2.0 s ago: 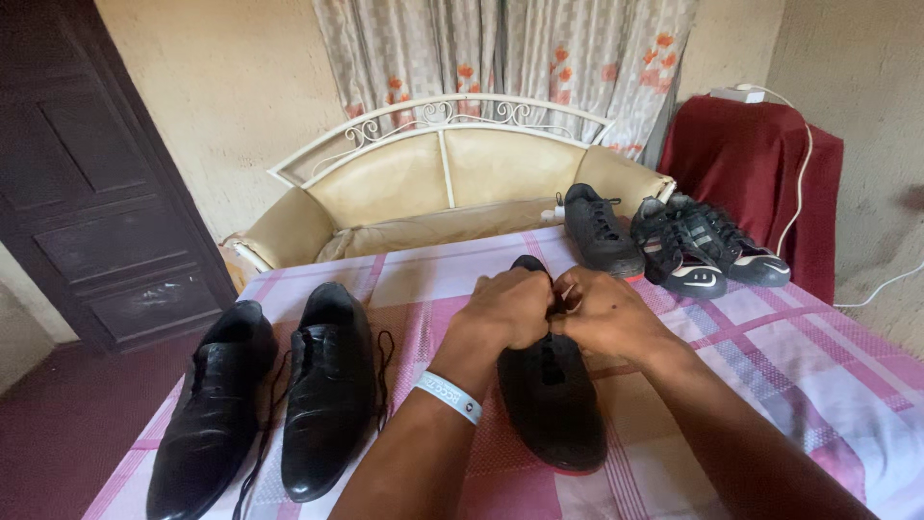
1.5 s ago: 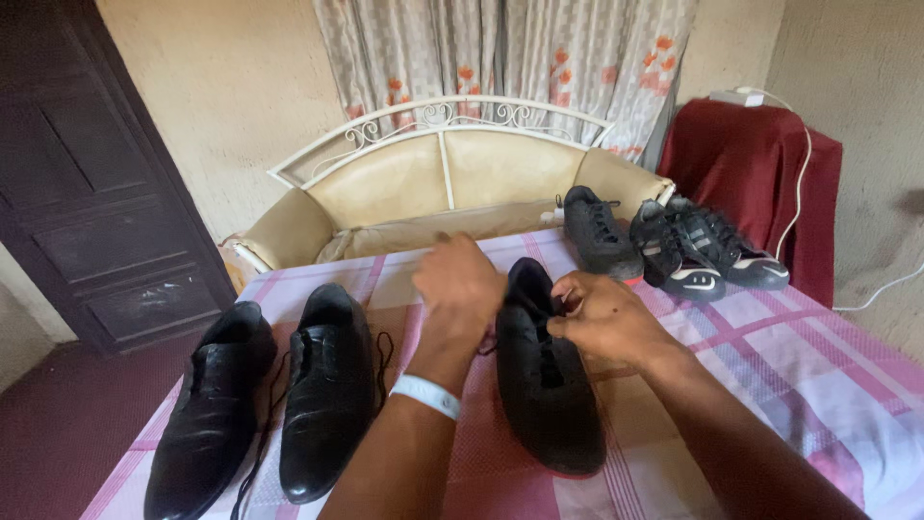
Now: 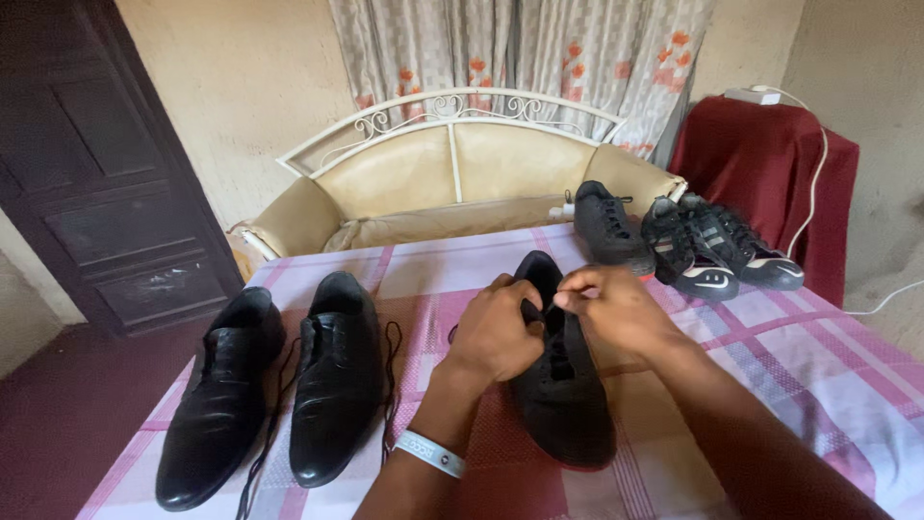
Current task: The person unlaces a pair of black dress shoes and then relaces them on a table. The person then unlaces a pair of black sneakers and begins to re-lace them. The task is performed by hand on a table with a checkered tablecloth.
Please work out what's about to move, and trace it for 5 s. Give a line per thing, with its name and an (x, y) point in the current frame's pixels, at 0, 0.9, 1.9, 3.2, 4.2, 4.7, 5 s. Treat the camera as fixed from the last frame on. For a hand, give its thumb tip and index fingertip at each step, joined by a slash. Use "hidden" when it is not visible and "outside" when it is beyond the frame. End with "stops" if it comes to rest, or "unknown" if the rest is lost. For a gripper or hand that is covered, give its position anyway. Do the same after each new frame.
black sneaker shoelace: (550, 313) (557, 318) (572, 294) (560, 308) (564, 334) (566, 342) (563, 328)
left hand: (533, 331)/(536, 307) (537, 330)/(536, 312) (550, 292)/(549, 292) (556, 258)/(563, 253) (553, 323)/(556, 320) (557, 331)/(553, 328) (546, 293)/(552, 295)
right hand: (562, 304)/(563, 298) (563, 306)/(564, 302) (599, 285)/(595, 232) (559, 287)/(559, 293) (576, 318)/(579, 312) (577, 327)/(578, 319) (584, 328)/(582, 322)

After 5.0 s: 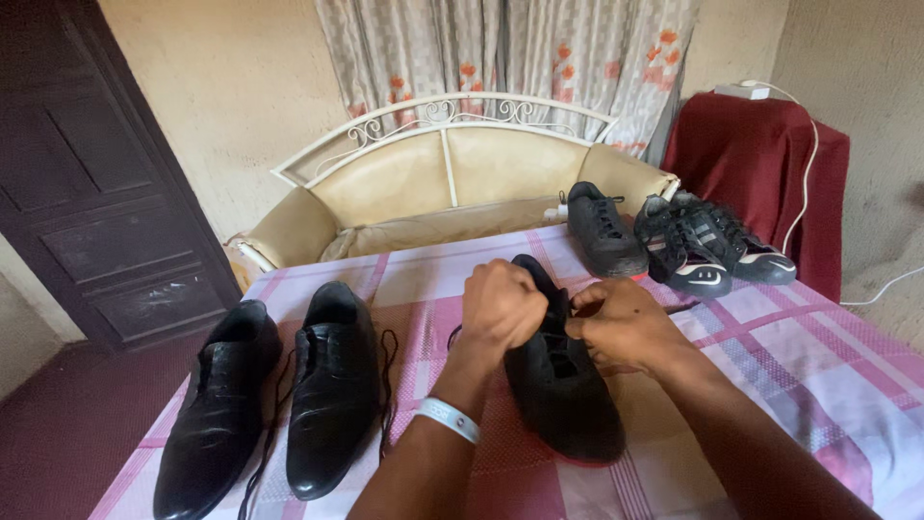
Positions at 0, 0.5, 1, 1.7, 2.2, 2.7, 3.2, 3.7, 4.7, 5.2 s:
black sneaker shoelace: (552, 332) (555, 341) (553, 341) (530, 315) (556, 345) (493, 355) (536, 331) (545, 317) (558, 302) (545, 300)
left hand: (533, 298)/(539, 300) (548, 317)/(548, 317) (536, 318)/(535, 312) (475, 271)/(459, 258) (556, 333)/(559, 323) (469, 292)/(416, 253) (521, 345)/(531, 313) (535, 346)/(522, 332) (541, 346)/(530, 337) (534, 298)/(529, 288)
right hand: (572, 331)/(571, 325) (569, 334)/(570, 328) (564, 333)/(568, 321) (568, 337)/(572, 325) (564, 331)/(581, 287) (565, 336)/(563, 297) (551, 349)/(545, 321) (560, 302)/(558, 312) (589, 274)/(583, 282) (552, 317)/(531, 270)

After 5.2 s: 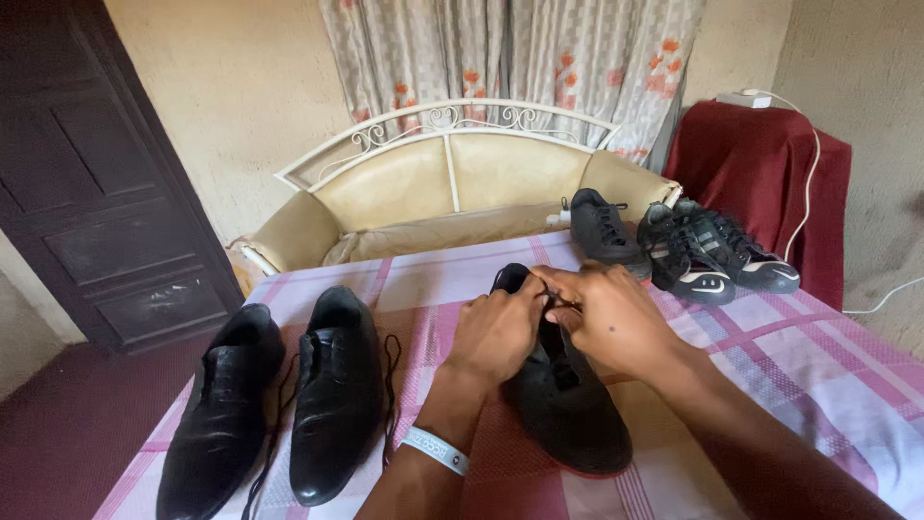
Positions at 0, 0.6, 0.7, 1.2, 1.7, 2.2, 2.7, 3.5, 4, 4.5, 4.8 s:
black sneaker shoelace: (552, 300) (557, 313) (551, 302) (578, 293) (586, 344) (621, 344) (594, 361) (568, 351) (552, 324) (566, 354) (569, 358)
left hand: (540, 298)/(535, 289) (544, 311)/(537, 317) (539, 301)/(537, 299) (549, 336)/(534, 335) (540, 292)/(532, 287) (570, 350)/(543, 344) (556, 355)/(552, 347) (552, 345)/(539, 340) (510, 292)/(509, 287) (547, 342)/(543, 326) (557, 351)/(554, 331)
right hand: (558, 319)/(538, 270) (584, 308)/(559, 244) (569, 315)/(539, 288) (628, 243)/(600, 235) (569, 315)/(546, 270) (652, 266)/(662, 259) (570, 346)/(560, 321) (564, 342)/(568, 326) (577, 335)/(583, 313) (575, 337)/(576, 320) (579, 334)/(572, 317)

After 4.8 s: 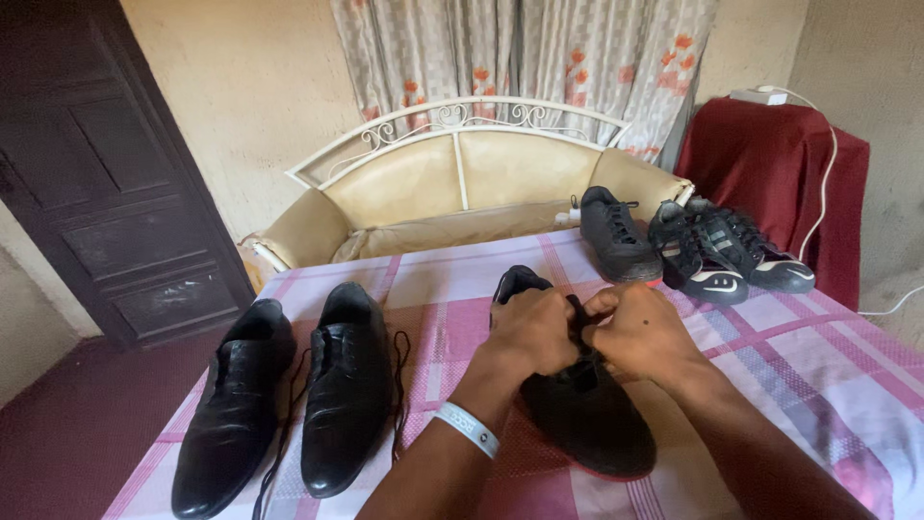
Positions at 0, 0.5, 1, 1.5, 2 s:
black sneaker shoelace: (580, 358) (533, 316) (584, 359) (491, 372) (454, 357)
left hand: (569, 352)/(565, 331) (459, 274)/(442, 278) (573, 361)/(570, 356) (465, 320)/(448, 289) (543, 358)/(541, 333)
right hand: (591, 335)/(584, 318) (588, 337)/(586, 329) (594, 336)/(584, 320) (584, 339)/(573, 308) (576, 367)/(571, 359)

